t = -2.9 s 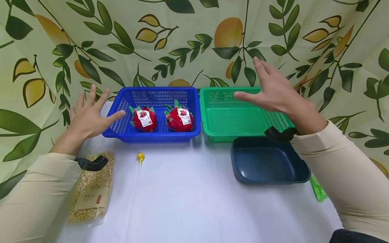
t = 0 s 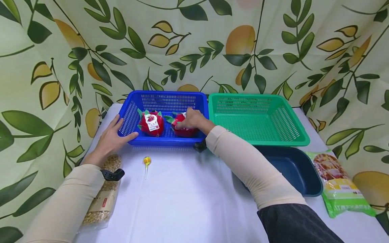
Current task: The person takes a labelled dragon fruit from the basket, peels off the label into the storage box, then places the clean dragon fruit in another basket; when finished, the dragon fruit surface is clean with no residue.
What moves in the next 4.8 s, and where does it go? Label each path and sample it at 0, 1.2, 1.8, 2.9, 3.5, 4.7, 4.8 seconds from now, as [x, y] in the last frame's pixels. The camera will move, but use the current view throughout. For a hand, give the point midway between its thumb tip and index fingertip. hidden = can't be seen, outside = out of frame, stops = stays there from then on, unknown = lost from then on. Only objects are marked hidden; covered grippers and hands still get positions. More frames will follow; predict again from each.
red dragon fruit: [184, 126] [189, 144] [194, 170] [195, 172] stops
white fruit label sticker: hidden [200, 137] [201, 165] [198, 165] stops
right hand: [183, 120] [194, 139] [198, 168] [196, 171] [196, 171] [192, 159] [191, 161]

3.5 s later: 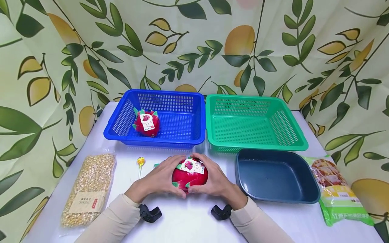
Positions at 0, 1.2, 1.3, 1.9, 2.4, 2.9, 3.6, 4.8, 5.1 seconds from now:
white fruit label sticker: [192, 166] [192, 168] [192, 168] [192, 168] [193, 167] [202, 143] [248, 162] [251, 176] [250, 175]
right hand: [191, 173] [186, 161] [185, 163] [187, 167] [189, 164] [200, 141] [245, 161] [252, 177] [249, 175]

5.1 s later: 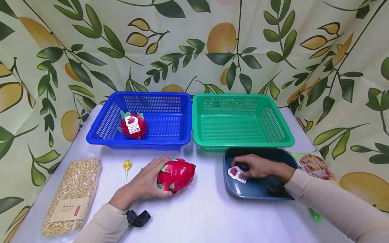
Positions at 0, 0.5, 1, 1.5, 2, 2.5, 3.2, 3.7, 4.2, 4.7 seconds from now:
red dragon fruit: [175, 175] [176, 176] [176, 176] [176, 176] [178, 175] [192, 150] [245, 123] [259, 129] [260, 133] [266, 133]
left hand: [174, 178] [174, 179] [174, 179] [175, 179] [176, 177] [189, 153] [242, 123] [257, 129] [259, 134] [264, 132]
right hand: [237, 174] [242, 168] [276, 134] [286, 135] [286, 143] [283, 143] stops

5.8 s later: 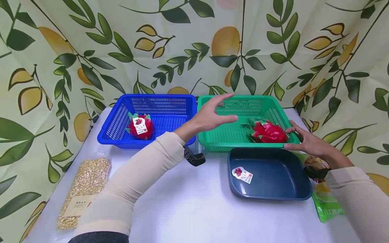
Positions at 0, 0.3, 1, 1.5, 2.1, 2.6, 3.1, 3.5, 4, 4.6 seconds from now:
left hand: [238, 104] [215, 101] [145, 105] [115, 117] [107, 126] [108, 131] [110, 133] stops
right hand: [289, 140] [289, 140] [289, 140] [289, 140] [290, 139] [295, 126] [259, 113] [218, 105] [179, 103] [153, 108]

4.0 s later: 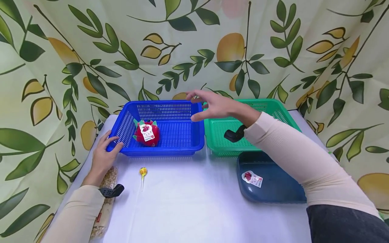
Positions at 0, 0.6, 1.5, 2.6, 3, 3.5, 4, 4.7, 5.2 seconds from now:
red dragon fruit: [147, 134] [147, 134] [146, 133] [157, 133] [154, 134] [153, 134] [151, 134] [168, 119] [184, 144]
right hand: [189, 108] [161, 114] [145, 133] [161, 132] [156, 134] [156, 130] [153, 132] [169, 114] [185, 140]

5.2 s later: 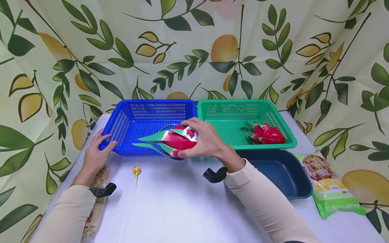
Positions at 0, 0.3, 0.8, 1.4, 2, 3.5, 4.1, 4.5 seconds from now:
red dragon fruit: [179, 141] [184, 162] [187, 178] stops
left hand: [111, 138] [111, 138] [108, 135] [146, 158] [184, 176] [187, 181] stops
right hand: [180, 138] [185, 159] [190, 176] [190, 179] [189, 179] [194, 159] [189, 159] [186, 171]

